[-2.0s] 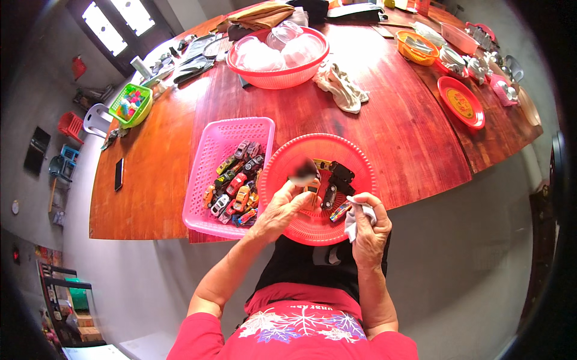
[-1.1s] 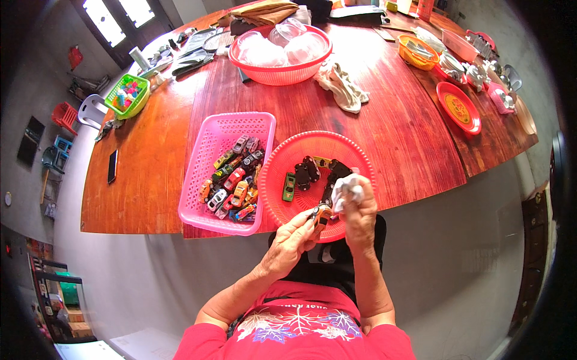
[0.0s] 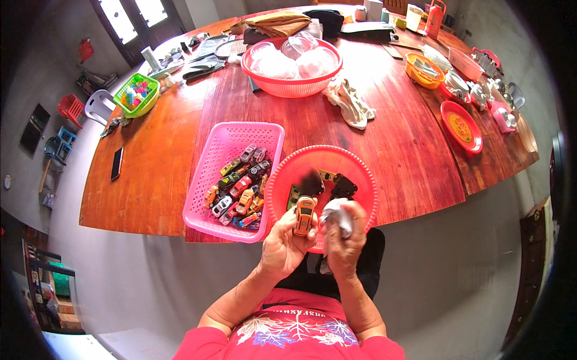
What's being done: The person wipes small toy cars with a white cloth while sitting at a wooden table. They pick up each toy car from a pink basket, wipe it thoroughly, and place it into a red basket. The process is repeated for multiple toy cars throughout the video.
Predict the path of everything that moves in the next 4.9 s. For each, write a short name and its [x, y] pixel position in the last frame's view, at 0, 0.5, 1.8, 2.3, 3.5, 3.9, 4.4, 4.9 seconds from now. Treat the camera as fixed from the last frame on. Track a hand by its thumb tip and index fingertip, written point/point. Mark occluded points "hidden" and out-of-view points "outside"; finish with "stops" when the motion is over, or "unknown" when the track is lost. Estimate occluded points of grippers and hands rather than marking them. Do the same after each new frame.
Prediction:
white cloth: [337, 216] [321, 211] [307, 252] [315, 215] [309, 243] [336, 227] [337, 231] [334, 243]
orange toy car: [305, 216] [310, 227] [296, 218] [302, 229] [306, 217] [308, 232] [307, 239] [307, 242]
left hand: [291, 215]/[310, 202] [292, 222]/[316, 215] [281, 213]/[298, 204] [289, 215]/[308, 211] [294, 216]/[310, 213] [309, 239]/[314, 227] [311, 250]/[316, 234] [312, 251]/[311, 233]
right hand: [325, 223]/[338, 210] [315, 220]/[321, 197] [305, 257]/[300, 243] [310, 222]/[315, 202] [306, 248]/[304, 231] [326, 231]/[331, 216] [326, 231]/[328, 222] [322, 245]/[326, 234]

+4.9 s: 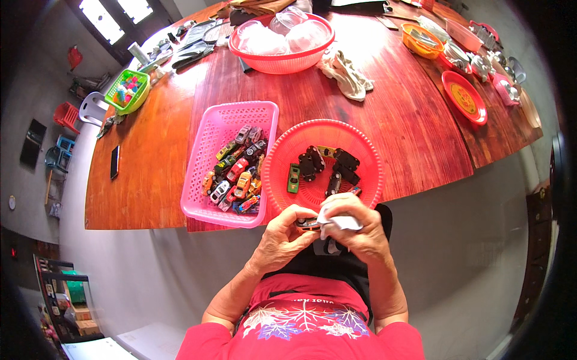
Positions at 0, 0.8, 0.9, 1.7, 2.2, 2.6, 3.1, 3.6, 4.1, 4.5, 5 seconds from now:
white cloth: [338, 224] [339, 204] [339, 216] [339, 211] [333, 217] [339, 215] [333, 217] [340, 214] [336, 216] [326, 227] [322, 222]
orange toy car: [310, 224] [316, 227] [312, 222] [317, 226] [306, 224] [312, 216] [310, 219] [309, 210] [311, 211] [303, 217] [303, 218]
left hand: [316, 233]/[313, 213] [310, 230]/[307, 196] [308, 229]/[306, 201] [320, 235]/[315, 216] [319, 225]/[311, 208] [314, 225]/[307, 210] [313, 224]/[308, 210] [305, 216]/[304, 201] [312, 220]/[306, 196] [294, 214]/[307, 200] [305, 222]/[313, 207]
right hand: [325, 227]/[329, 214] [326, 204]/[333, 192] [323, 220]/[330, 200] [325, 208]/[323, 203] [320, 212]/[324, 200] [324, 209]/[328, 191] [319, 215]/[318, 200] [330, 204]/[326, 191] [328, 202]/[331, 191] [314, 223]/[311, 199] [309, 220]/[305, 197]

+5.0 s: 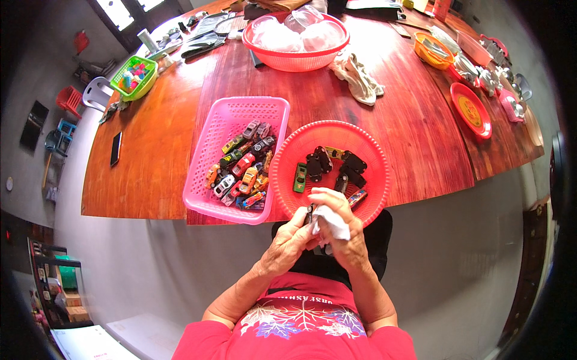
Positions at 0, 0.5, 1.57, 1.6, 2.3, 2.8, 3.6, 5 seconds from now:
white cloth: [330, 223] [333, 211] [315, 225] [322, 216] [302, 235] [319, 230] [336, 223] [326, 225]
orange toy car: [310, 218] [315, 218] [295, 202] [299, 205] [289, 186] hidden hidden hidden
white toy car with black underside: [323, 159] [323, 159] [323, 159] [323, 159] [323, 159] hidden hidden [320, 204]
left hand: [312, 222]/[321, 208] [315, 226]/[322, 208] [286, 199]/[302, 192] [290, 201]/[306, 193] [287, 188]/[285, 180] [273, 182]/[272, 171] [327, 172]/[325, 150] [330, 224]/[330, 195]
right hand: [317, 220]/[315, 197] [322, 203]/[319, 188] [305, 223]/[314, 196] [312, 217]/[318, 193] [306, 238]/[308, 207] [318, 234]/[320, 206] [332, 223]/[340, 198] [321, 229]/[319, 211]

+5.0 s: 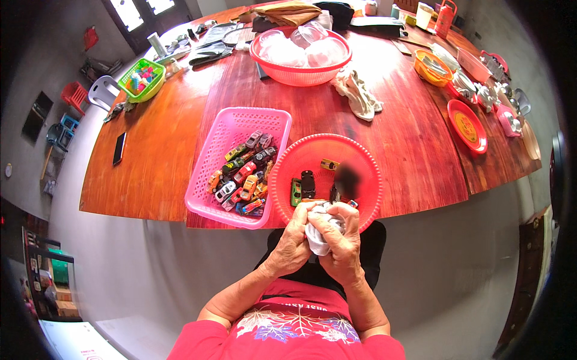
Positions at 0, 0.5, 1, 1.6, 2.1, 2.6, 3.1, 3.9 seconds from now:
white cloth: [320, 230] [324, 225] [313, 229] [313, 224] [317, 214] [303, 237] [305, 234] [301, 237]
white toy car with black underside: [315, 211] [309, 218] [307, 213] [304, 206] [302, 205] [301, 204] stops
left hand: [323, 230]/[324, 203] [320, 229]/[321, 201] [284, 208]/[317, 194] [301, 213]/[313, 195] [302, 213]/[309, 196] [289, 203]/[309, 200] [286, 202]/[298, 197] [290, 205]/[296, 201]
right hand: [315, 235]/[313, 217] [320, 228]/[324, 206] [312, 238]/[309, 216] [314, 230]/[314, 205] [317, 219]/[319, 194] [306, 236]/[305, 221] [307, 235]/[304, 218] [306, 240]/[302, 224]

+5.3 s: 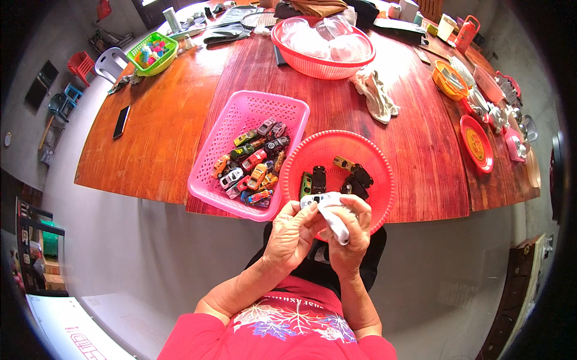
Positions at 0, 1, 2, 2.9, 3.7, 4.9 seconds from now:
white cloth: [334, 219] [354, 212] [330, 220] [352, 216] [328, 228] [317, 225]
white toy car with black underside: [316, 202] [323, 208] [314, 216] [313, 220] [308, 219] [312, 198]
left hand: [310, 205]/[307, 204] [315, 212]/[315, 206] [323, 223]/[324, 207] [317, 229]/[307, 205] [319, 225]/[307, 205] [301, 206]/[309, 196]
right hand: [321, 226]/[329, 213] [342, 209]/[346, 198] [321, 223]/[321, 205] [343, 212]/[348, 196] [326, 228]/[322, 208] [315, 230]/[324, 208]

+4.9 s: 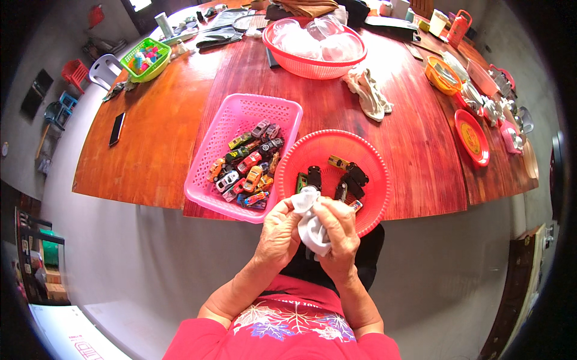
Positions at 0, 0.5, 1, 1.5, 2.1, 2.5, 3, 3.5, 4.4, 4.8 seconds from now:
white cloth: [312, 225] [325, 222] [329, 236] [308, 240] [306, 247] [313, 229] [315, 226] [311, 253] [308, 248] [319, 244]
white toy car with black underside: [307, 198] [303, 204] [301, 214] [305, 210] [304, 207] [304, 211] [306, 210] [301, 210] [294, 206] [267, 167]
left hand: [296, 207]/[303, 196] [295, 202]/[309, 195] [290, 203]/[311, 198] [291, 208]/[310, 203] [287, 205]/[309, 197] [294, 206]/[315, 200] [300, 208]/[318, 199] [286, 201]/[305, 193] [281, 198]/[299, 191] [270, 170]/[274, 161]
right hand: [311, 229]/[318, 207] [320, 224]/[327, 202] [318, 235]/[325, 216] [310, 237]/[311, 219] [301, 244]/[302, 226] [310, 226]/[314, 202] [315, 224]/[320, 201] [309, 249]/[309, 227] [306, 245]/[308, 223] [319, 240]/[321, 223]

